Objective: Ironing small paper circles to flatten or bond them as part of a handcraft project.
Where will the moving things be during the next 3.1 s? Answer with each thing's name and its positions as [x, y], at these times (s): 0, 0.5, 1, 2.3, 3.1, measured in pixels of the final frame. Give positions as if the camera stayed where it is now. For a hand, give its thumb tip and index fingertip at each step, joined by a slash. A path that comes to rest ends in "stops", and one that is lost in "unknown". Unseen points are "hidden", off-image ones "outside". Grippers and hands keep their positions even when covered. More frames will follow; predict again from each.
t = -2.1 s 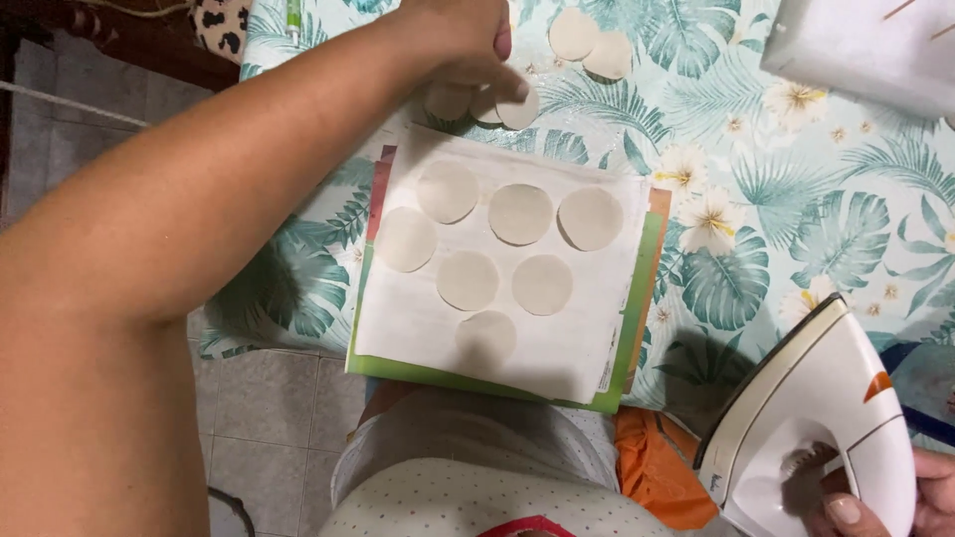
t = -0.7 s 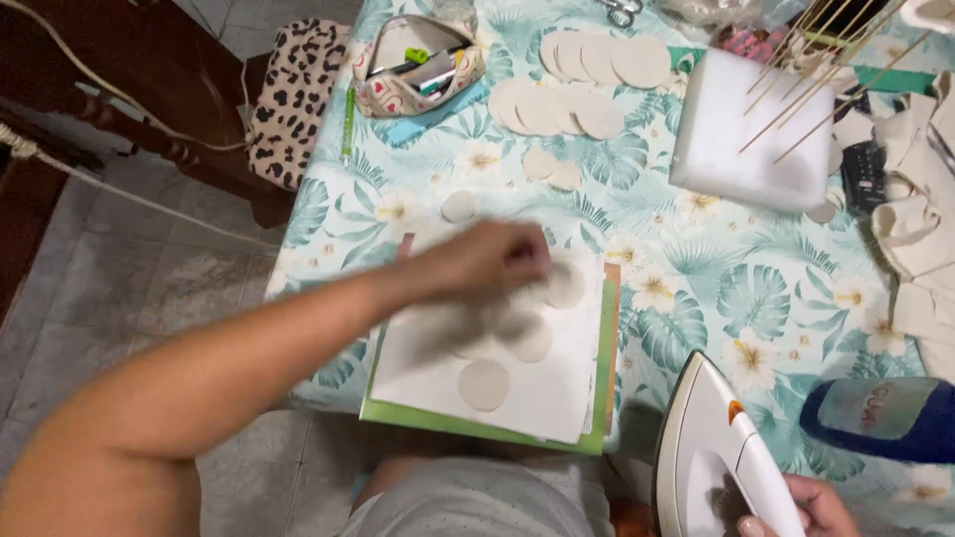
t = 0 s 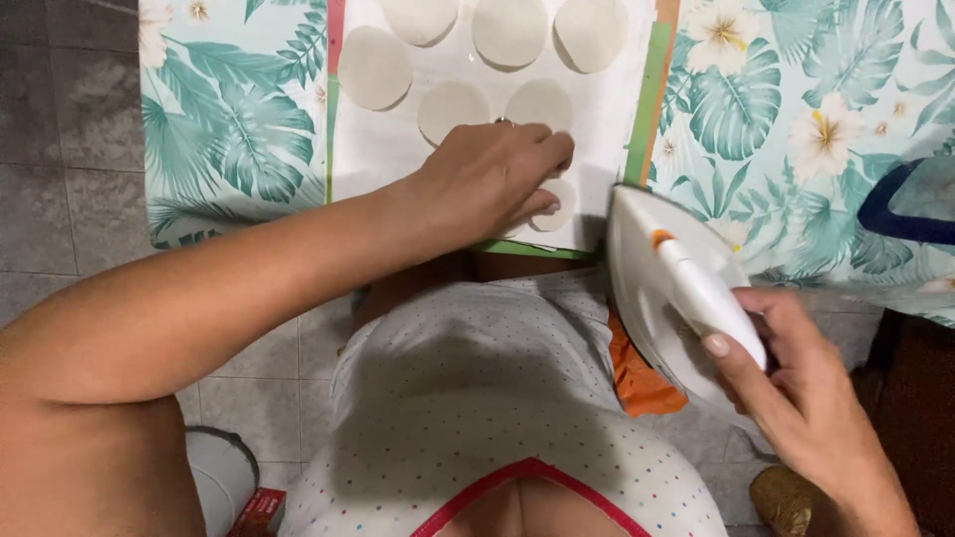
white clothes iron: [683, 306] [612, 250] [585, 236] [727, 302] [796, 250]
small paper circle: [552, 206] [480, 205] [480, 205] [480, 205] [561, 174]
left hand: [549, 198]/[551, 163] [406, 161]/[411, 134] [410, 166]/[424, 154] [526, 216]/[509, 188] [519, 224]/[518, 206]
right hand: [718, 348]/[722, 314] [621, 275]/[641, 250] [572, 278]/[588, 237] [775, 309]/[752, 316] [859, 261]/[830, 283]

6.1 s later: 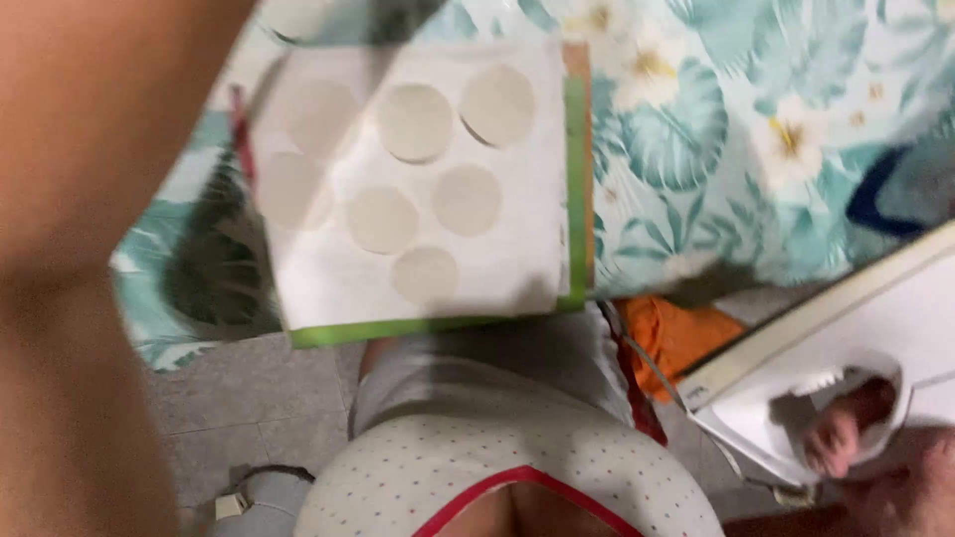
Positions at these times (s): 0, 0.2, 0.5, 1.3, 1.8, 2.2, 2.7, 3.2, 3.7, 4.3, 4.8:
white clothes iron: [836, 380] [822, 361] [681, 372] [558, 339] [564, 341] [576, 349] [637, 336] [639, 304] [646, 331] [541, 294] [502, 266]
small paper circle: hidden [562, 121] [510, 257] [550, 235] [576, 220] stops
right hand: [929, 439]/[875, 402] [910, 444]/[889, 393] [726, 413]/[720, 319] [566, 333]/[565, 285] [577, 337]/[587, 284] [603, 356]/[602, 305] [668, 331]/[661, 284] [662, 297]/[669, 257] [669, 329]/[675, 287] [555, 291]/[558, 235] [504, 258]/[516, 209]

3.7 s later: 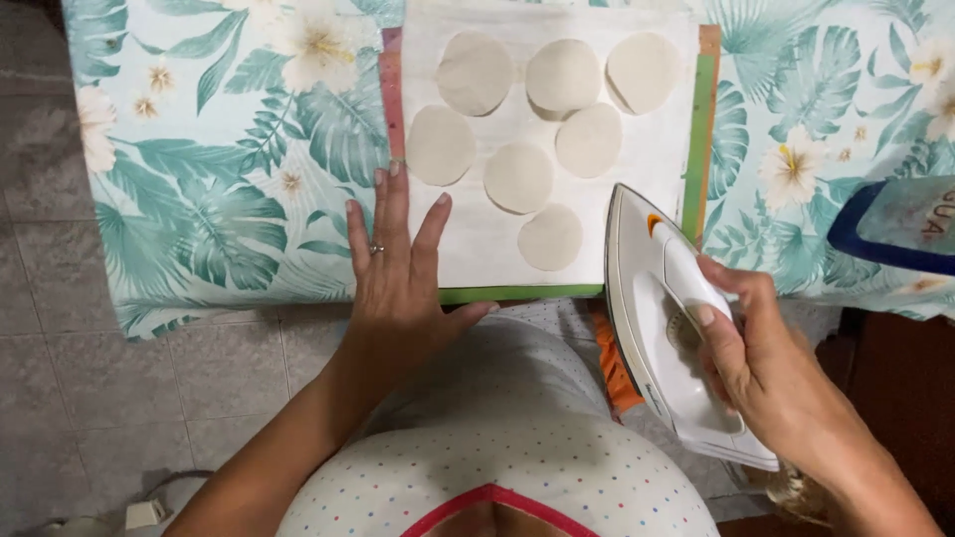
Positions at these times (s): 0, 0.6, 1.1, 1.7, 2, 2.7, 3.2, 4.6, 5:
white clothes iron: [675, 321] [589, 276] [560, 244] [589, 270] [590, 271] [579, 302] [819, 315] [667, 269] [672, 271]
left hand: [511, 298]/[446, 202] [492, 304]/[432, 199] [472, 288]/[428, 199] [440, 262]/[415, 201] [414, 270]/[418, 227] [423, 267]/[417, 213] [548, 254]/[564, 226] [574, 270]/[576, 267] [559, 259]/[570, 261]
right hand: [703, 317]/[701, 282] [612, 271]/[607, 222] [573, 233]/[573, 192] [606, 269]/[604, 223] [605, 255]/[608, 217] [593, 307]/[586, 260] [887, 346]/[918, 293] [711, 263]/[695, 209] [710, 263]/[694, 211]

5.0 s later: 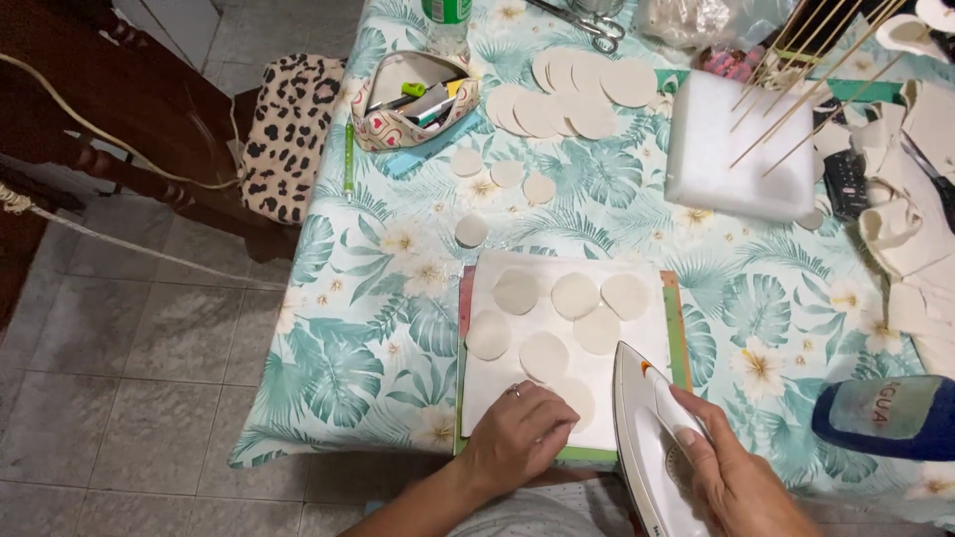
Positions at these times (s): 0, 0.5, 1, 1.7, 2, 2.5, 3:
white clothes iron: [660, 440] [665, 463] [667, 461] [677, 487] [680, 500] [758, 482] [727, 474]
left hand: [565, 417]/[572, 417] [560, 418]/[564, 416] [560, 407]/[563, 408] [559, 386]/[574, 365] [609, 390]/[598, 358] [611, 386]/[610, 383] [608, 366]/[610, 366]
right hand: [685, 433]/[670, 393] [680, 435]/[668, 394] [684, 438]/[674, 400] [702, 476]/[698, 434] [706, 492]/[704, 447] [807, 490]/[825, 441] [770, 477]/[781, 428]

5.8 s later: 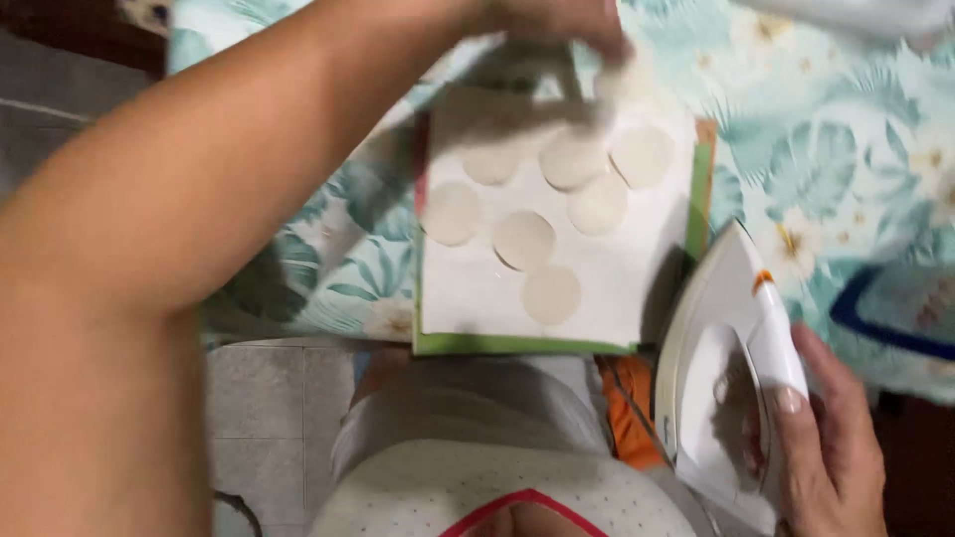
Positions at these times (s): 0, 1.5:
white clothes iron: [727, 373] [645, 332]
left hand: [613, 61]/[575, 48] [587, 286]/[592, 268]
right hand: [782, 396]/[795, 333] [686, 341]/[678, 295]

